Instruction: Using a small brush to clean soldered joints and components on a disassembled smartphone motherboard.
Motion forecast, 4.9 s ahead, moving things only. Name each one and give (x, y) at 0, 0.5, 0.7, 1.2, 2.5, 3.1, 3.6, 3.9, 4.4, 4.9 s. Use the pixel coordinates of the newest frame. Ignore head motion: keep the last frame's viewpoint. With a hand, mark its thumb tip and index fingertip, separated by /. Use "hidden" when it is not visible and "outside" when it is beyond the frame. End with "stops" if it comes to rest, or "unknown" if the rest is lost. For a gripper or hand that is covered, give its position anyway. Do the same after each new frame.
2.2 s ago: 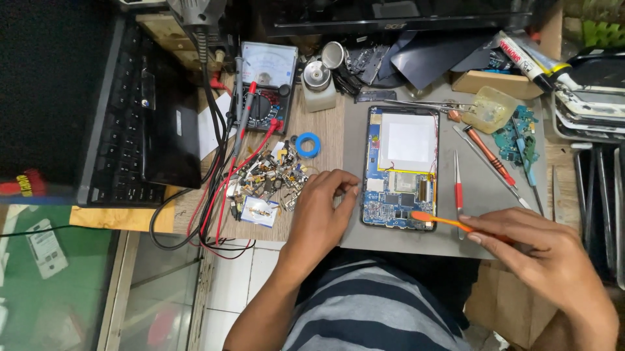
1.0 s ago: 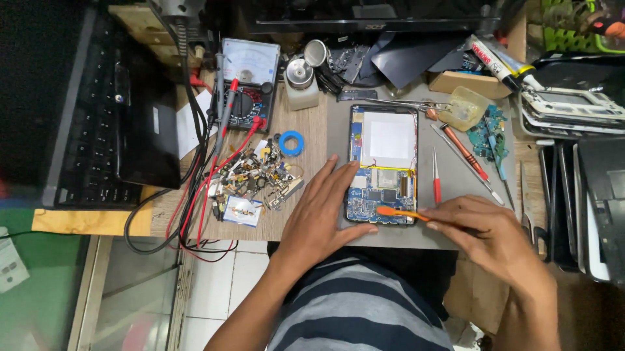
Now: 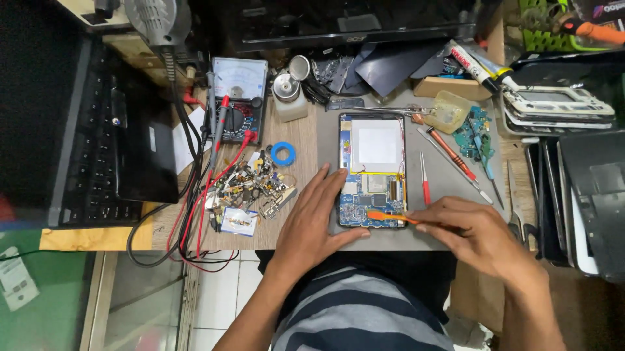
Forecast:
right hand: (424, 231)/(407, 215) (434, 230)/(416, 214) (431, 229)/(413, 216) (430, 236)/(417, 220) (417, 244)/(406, 225) (431, 236)/(419, 219) (432, 236)/(420, 218) (427, 234)/(416, 214) (428, 235)/(417, 218) (421, 236)/(411, 215)

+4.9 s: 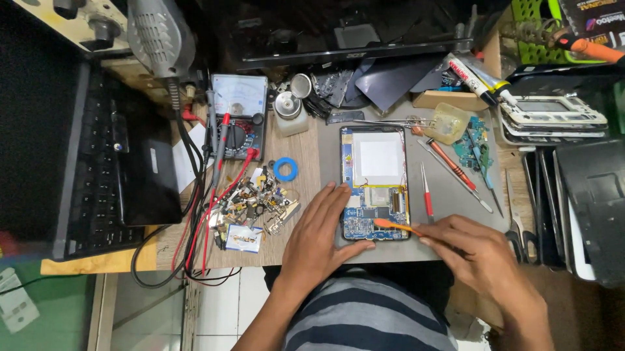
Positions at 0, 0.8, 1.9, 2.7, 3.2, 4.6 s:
orange toothbrush: (420, 233) (420, 241) (438, 237) (436, 234) (435, 233) (439, 241)
right hand: (425, 248)/(414, 228) (431, 251)/(416, 237) (450, 250)/(433, 235) (446, 247)/(432, 232) (446, 246)/(430, 232) (449, 255)/(432, 239)

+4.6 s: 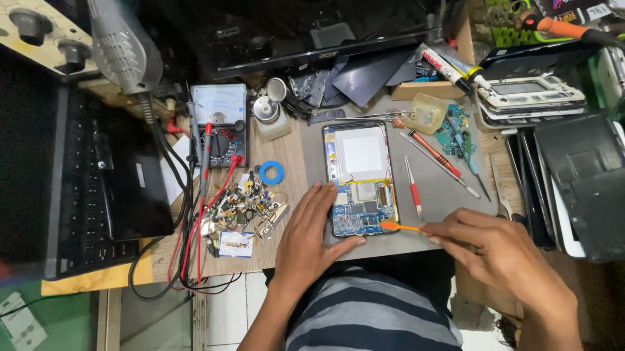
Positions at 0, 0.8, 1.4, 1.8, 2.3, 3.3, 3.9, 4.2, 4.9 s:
orange toothbrush: (428, 231) (428, 230) (410, 224) (417, 225) (412, 222) (427, 221) (411, 220) (410, 218) (408, 228)
right hand: (439, 244)/(421, 229) (442, 239)/(421, 225) (421, 234)/(402, 222) (424, 235)/(407, 218) (423, 231)/(405, 218) (432, 235)/(426, 216) (408, 226)/(417, 219) (408, 224)/(416, 218) (406, 234)/(411, 229)

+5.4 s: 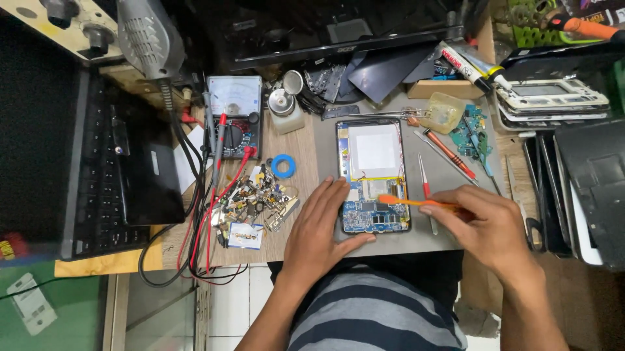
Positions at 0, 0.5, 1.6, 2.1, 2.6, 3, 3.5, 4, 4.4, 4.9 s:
orange toothbrush: (425, 204) (312, 108) (374, 138) (421, 227) (421, 236) (421, 228) (402, 228) (326, 294) (347, 290) (432, 216)
left hand: (373, 238)/(348, 186) (373, 239)/(348, 190) (374, 239)/(349, 188) (374, 238)/(351, 187) (374, 246)/(348, 191) (376, 247)/(350, 193) (371, 242)/(346, 196) (299, 323)/(247, 257) outside/(274, 323) outside/(304, 342)
right hand: (425, 215)/(430, 205) (321, 116)/(308, 97) (384, 144)/(373, 140) (423, 236)/(411, 218) (420, 240)/(406, 230) (421, 235)/(409, 224) (406, 234)/(397, 224) (329, 300)/(322, 292) (354, 296)/(343, 282) (442, 225)/(429, 217)

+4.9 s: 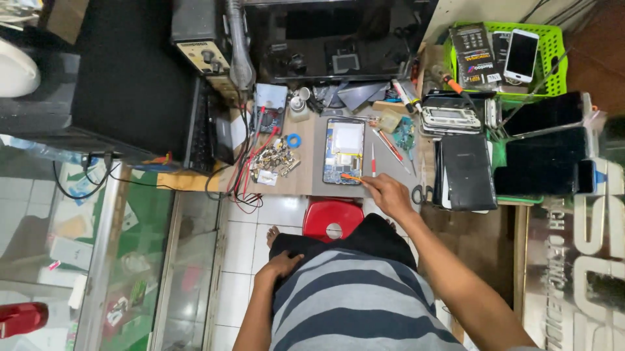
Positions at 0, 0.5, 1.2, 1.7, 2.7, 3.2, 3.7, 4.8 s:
left hand: (305, 254)/(290, 254) (318, 249)/(312, 256) (332, 195)/(320, 161) (341, 191)/(326, 150) (338, 189)/(324, 151) stops

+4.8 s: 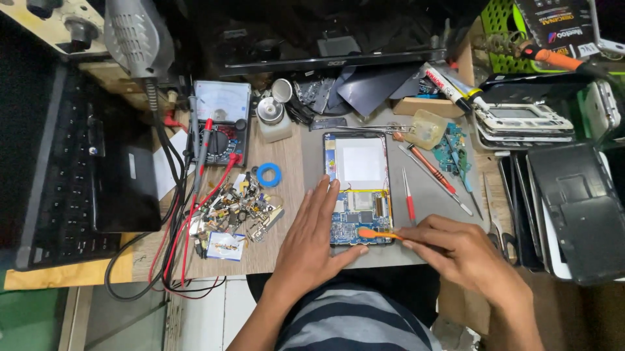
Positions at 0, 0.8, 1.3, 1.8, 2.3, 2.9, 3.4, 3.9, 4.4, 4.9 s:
orange toothbrush: (404, 238) (414, 236) (419, 233) (421, 231) (419, 238) (410, 231) (407, 237) (402, 240) (400, 241) (404, 232)
right hand: (409, 247)/(393, 233) (420, 244)/(402, 228) (425, 243)/(411, 225) (427, 242)/(413, 225) (424, 247)/(410, 232) (416, 240)/(401, 227) (413, 245)/(400, 233) (410, 247)/(396, 236) (407, 249)/(394, 237) (410, 240)/(396, 229)

